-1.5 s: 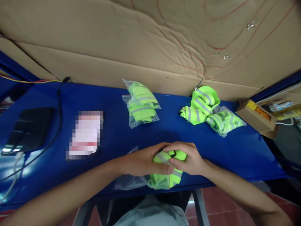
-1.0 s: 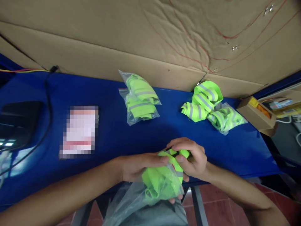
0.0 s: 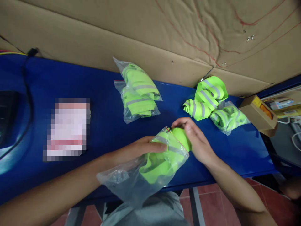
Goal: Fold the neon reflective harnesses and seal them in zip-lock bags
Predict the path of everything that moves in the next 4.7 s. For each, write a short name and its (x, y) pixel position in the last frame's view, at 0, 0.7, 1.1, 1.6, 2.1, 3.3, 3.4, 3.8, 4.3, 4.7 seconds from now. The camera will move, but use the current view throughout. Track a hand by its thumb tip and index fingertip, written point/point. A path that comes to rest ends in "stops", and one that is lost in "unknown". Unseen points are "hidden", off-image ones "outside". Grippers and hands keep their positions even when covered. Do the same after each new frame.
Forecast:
neon reflective harness: (166, 156) (154, 159) (154, 156) (148, 169) (149, 166) (151, 153) (151, 153) (154, 157) stops
clear zip-lock bag: (147, 168) (146, 160) (147, 157) (145, 166) (151, 160) (152, 147) (153, 147) (154, 151) stops
left hand: (171, 147)/(172, 150) (167, 138)/(166, 120) (163, 139)/(169, 118) (167, 137)/(173, 123) (167, 136)/(168, 136) (148, 118)/(152, 118) (147, 118)/(153, 119) (163, 135)/(158, 120) (165, 134)/(160, 121) (163, 133)/(159, 120)
right hand: (183, 125)/(173, 126) (170, 157)/(169, 135) (170, 152)/(175, 124) (170, 153)/(163, 138) (180, 162)/(180, 156) (179, 132)/(181, 133) (178, 131)/(178, 132) (175, 131)/(176, 134) (175, 134)/(177, 136) (174, 135)/(177, 136)

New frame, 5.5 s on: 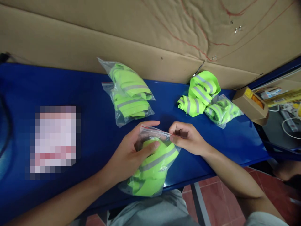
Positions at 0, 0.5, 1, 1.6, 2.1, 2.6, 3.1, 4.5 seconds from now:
neon reflective harness: (151, 167) (153, 173) (154, 179) (153, 187) (150, 189) (150, 180) (151, 164) (168, 93)
clear zip-lock bag: (150, 161) (152, 167) (153, 173) (151, 182) (150, 185) (151, 176) (153, 160) (167, 89)
neon reflective harness: (200, 94) (200, 94) (200, 94) (200, 94) (200, 94) (200, 94) (200, 94) (149, 137)
left hand: (163, 140)/(158, 124) (166, 146)/(162, 128) (168, 151)/(163, 127) (167, 161)/(163, 128) (166, 162)/(163, 128) (165, 146)/(164, 138) (163, 147)/(162, 140) unknown
right hand: (167, 140)/(173, 140) (166, 145)/(171, 143) (165, 149)/(169, 148) (162, 152)/(168, 151) (158, 150)/(159, 149) (161, 143)/(161, 141) (177, 119)/(179, 106) (154, 177)/(146, 145)

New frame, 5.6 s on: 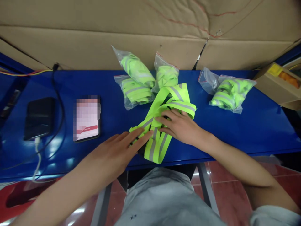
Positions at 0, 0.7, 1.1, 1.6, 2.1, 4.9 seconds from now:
neon reflective harness: (162, 122) (152, 123) (167, 120) (166, 122) (164, 122) (155, 144)
left hand: (131, 150)/(150, 141) (119, 141)/(115, 146) (155, 129)/(161, 112) (152, 122)/(156, 113) (151, 120)/(154, 118) unknown
right hand: (159, 130)/(157, 120) (165, 121)/(157, 115) (166, 128)/(158, 110) (173, 127)/(158, 112) (163, 125)/(161, 110) (299, 140)/(300, 135)

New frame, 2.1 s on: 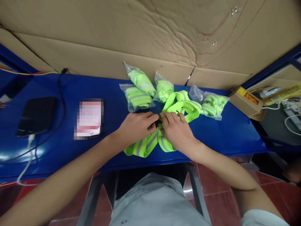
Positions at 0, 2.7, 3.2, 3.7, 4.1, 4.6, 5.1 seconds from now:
neon reflective harness: (161, 126) (150, 150) (151, 146) (163, 141) (165, 141) (164, 142) (169, 142)
right hand: (161, 127)/(159, 114) (262, 141)/(262, 137) (271, 137)/(277, 131) (221, 135)/(215, 119) (190, 142)/(175, 131) (180, 141)/(172, 131) (193, 140)/(178, 126)

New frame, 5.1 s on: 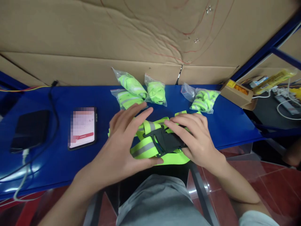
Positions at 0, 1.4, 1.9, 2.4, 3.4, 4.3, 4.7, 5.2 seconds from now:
neon reflective harness: (159, 139) (150, 133) (146, 136) (149, 134) (145, 116) (144, 93) (140, 91) (142, 87)
left hand: (160, 155)/(153, 111) (138, 129)/(134, 144) (140, 117)/(142, 134) (149, 114)/(155, 121) (158, 94)/(157, 83) (158, 74)/(167, 81) (153, 70)/(162, 81) (154, 82)/(163, 81)
right hand: (182, 135)/(166, 123) (189, 138)/(160, 127) (182, 136)/(147, 128) (161, 111)/(153, 121) (165, 71)/(143, 61) (166, 60)/(141, 56) (163, 63)/(149, 44) (153, 66)/(141, 51)

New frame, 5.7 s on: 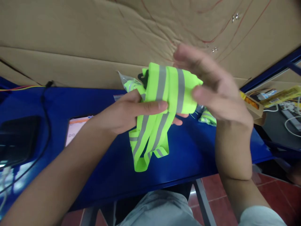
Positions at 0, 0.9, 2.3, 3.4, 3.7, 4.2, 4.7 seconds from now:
neon reflective harness: (161, 107) (155, 105) (154, 98) (155, 93) (138, 86) (142, 88) (211, 51)
right hand: (183, 95)/(168, 64) (166, 99)/(146, 78) (171, 103)/(147, 96) (158, 94)/(144, 77) (153, 113)/(129, 86) (148, 102)/(153, 46) (215, 61)/(213, 45)

